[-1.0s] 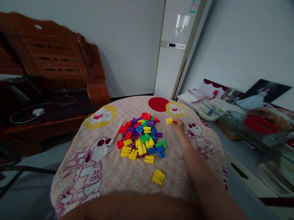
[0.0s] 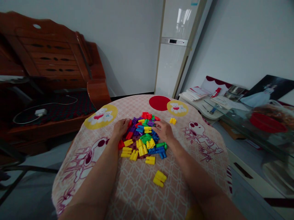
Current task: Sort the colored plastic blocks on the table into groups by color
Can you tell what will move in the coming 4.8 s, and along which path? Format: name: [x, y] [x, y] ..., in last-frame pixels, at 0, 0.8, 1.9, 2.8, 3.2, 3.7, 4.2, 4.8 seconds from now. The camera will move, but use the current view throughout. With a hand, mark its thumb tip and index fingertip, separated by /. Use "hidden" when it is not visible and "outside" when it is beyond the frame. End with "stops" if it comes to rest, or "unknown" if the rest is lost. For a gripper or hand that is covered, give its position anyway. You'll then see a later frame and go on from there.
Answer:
yellow plastic block: [148, 130] [181, 119] [175, 120] stops
purple plastic block: [160, 134] [160, 134] [160, 134] [183, 128] [194, 125] stops
purple plastic block: [151, 123] [151, 123] [151, 123] [151, 123] [151, 123] [166, 118] [201, 124] [199, 124]
right hand: [154, 127]/[154, 124] [184, 119]/[182, 118] [161, 136]/[158, 133] unknown

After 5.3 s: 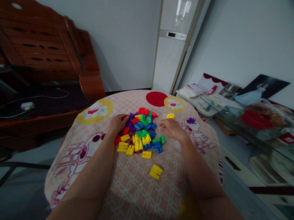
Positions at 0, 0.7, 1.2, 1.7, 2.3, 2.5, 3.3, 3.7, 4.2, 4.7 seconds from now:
green plastic block: [163, 139] [172, 127] [172, 132] [173, 135] stops
green plastic block: [142, 133] [142, 133] [142, 133] [141, 134] [163, 125] [179, 125] [176, 130] [175, 132] stops
green plastic block: [148, 120] [148, 120] [148, 120] [148, 120] [148, 120] [148, 120] [148, 120] [148, 119] [177, 124] [177, 131]
right hand: [158, 130]/[158, 131] [172, 128]/[170, 124] [173, 132]/[172, 128] [146, 139]/[140, 134] [165, 128]/[162, 124] [180, 126]/[178, 122] [164, 125]/[161, 124] [148, 121]/[148, 119] [178, 121]/[176, 120] [180, 128]/[178, 129]

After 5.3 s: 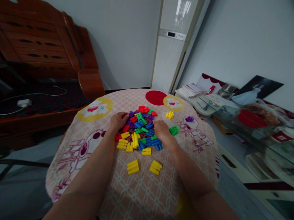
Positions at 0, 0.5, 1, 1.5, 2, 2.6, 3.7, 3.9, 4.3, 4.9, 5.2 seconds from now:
blue plastic block: [165, 124] [171, 124] [195, 129] [195, 132] stops
blue plastic block: [141, 145] [141, 145] [141, 145] [141, 145] [140, 144] [199, 124] [197, 130] stops
blue plastic block: [156, 142] [156, 142] [156, 142] [156, 142] [156, 142] [156, 142] [156, 143] [157, 141] [159, 138] [199, 133] [198, 134]
right hand: [156, 127]/[153, 125] [171, 124]/[167, 119] [197, 130]/[194, 125] [159, 136]/[157, 134] [138, 149]/[140, 143] [200, 124]/[200, 123] [156, 143]/[158, 143] [152, 145]/[153, 142] [160, 139]/[159, 138] [202, 133]/[201, 131] [200, 135]/[200, 133]

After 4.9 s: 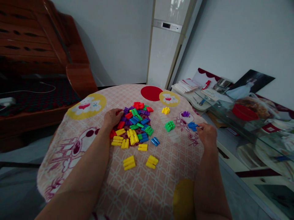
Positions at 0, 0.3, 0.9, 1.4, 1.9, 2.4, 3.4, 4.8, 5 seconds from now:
yellow plastic block: [142, 147] [142, 147] [142, 147] [142, 145] [138, 143] stops
yellow plastic block: [152, 162] [152, 162] [152, 162] [141, 154] [137, 150] stops
red plastic block: [121, 125] [121, 125] [121, 125] [121, 125] [134, 127] [150, 129] [170, 146] stops
red plastic block: [129, 116] [129, 116] [129, 116] [129, 116] hidden hidden [123, 120] [173, 142] [171, 143]
left hand: [122, 112]/[122, 111] [122, 112]/[123, 111] [122, 112]/[123, 111] [122, 113]/[123, 111] [131, 117]/[129, 117] [150, 129]/[150, 128] [122, 125]/[122, 122] [121, 111]/[122, 112] [120, 115]/[122, 115]
right hand: [198, 127]/[197, 126] [196, 129]/[195, 127] [148, 157]/[150, 154] [138, 150]/[137, 148] [140, 144]/[138, 146] [159, 135]/[158, 130] [176, 140]/[175, 140] [178, 143]/[175, 143] [177, 143]/[173, 144]

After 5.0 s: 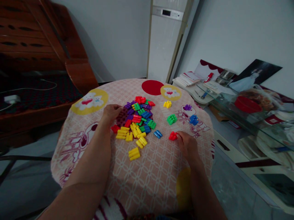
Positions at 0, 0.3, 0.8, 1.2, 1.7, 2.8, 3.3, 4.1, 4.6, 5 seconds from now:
yellow plastic block: [134, 154] [134, 154] [138, 150] [142, 147] [175, 105] [171, 102] stops
red plastic block: [152, 104] [152, 104] [152, 104] [152, 104] [152, 104] [153, 99] [155, 103] [176, 129] [177, 132] [178, 134]
red plastic block: [136, 119] [136, 119] [136, 119] [136, 119] [136, 119] [136, 119] [136, 119] [136, 119] [136, 119] [148, 121]
right hand: [179, 135]/[175, 136] [174, 136]/[171, 132] [135, 157]/[133, 157] [144, 152]/[143, 151] [178, 105]/[177, 104] [151, 100]/[154, 101] [156, 103]/[154, 102] [179, 130]/[178, 130] [169, 123]/[168, 127] [135, 118]/[134, 117]

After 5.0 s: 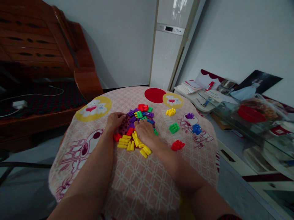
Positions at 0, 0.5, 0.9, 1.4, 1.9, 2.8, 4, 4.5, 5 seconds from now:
red plastic block: [149, 130] [171, 135] [189, 150] [184, 149] [182, 149] [182, 149] [182, 149] [182, 149] hidden
red plastic block: [130, 131] [130, 131] [130, 131] [130, 131] [130, 131] [144, 122] [184, 147] [184, 147] hidden
left hand: [125, 116]/[126, 116] [125, 116]/[127, 116] [125, 117]/[126, 116] [125, 117]/[127, 116] [125, 116]/[127, 116] [134, 117]/[135, 115] [130, 118]/[128, 117] stops
right hand: [138, 126]/[136, 125] [166, 134]/[164, 132] [191, 146]/[190, 149] [189, 142]/[188, 150] [163, 133]/[162, 138] [142, 121]/[140, 119] [184, 150]/[184, 151] unknown

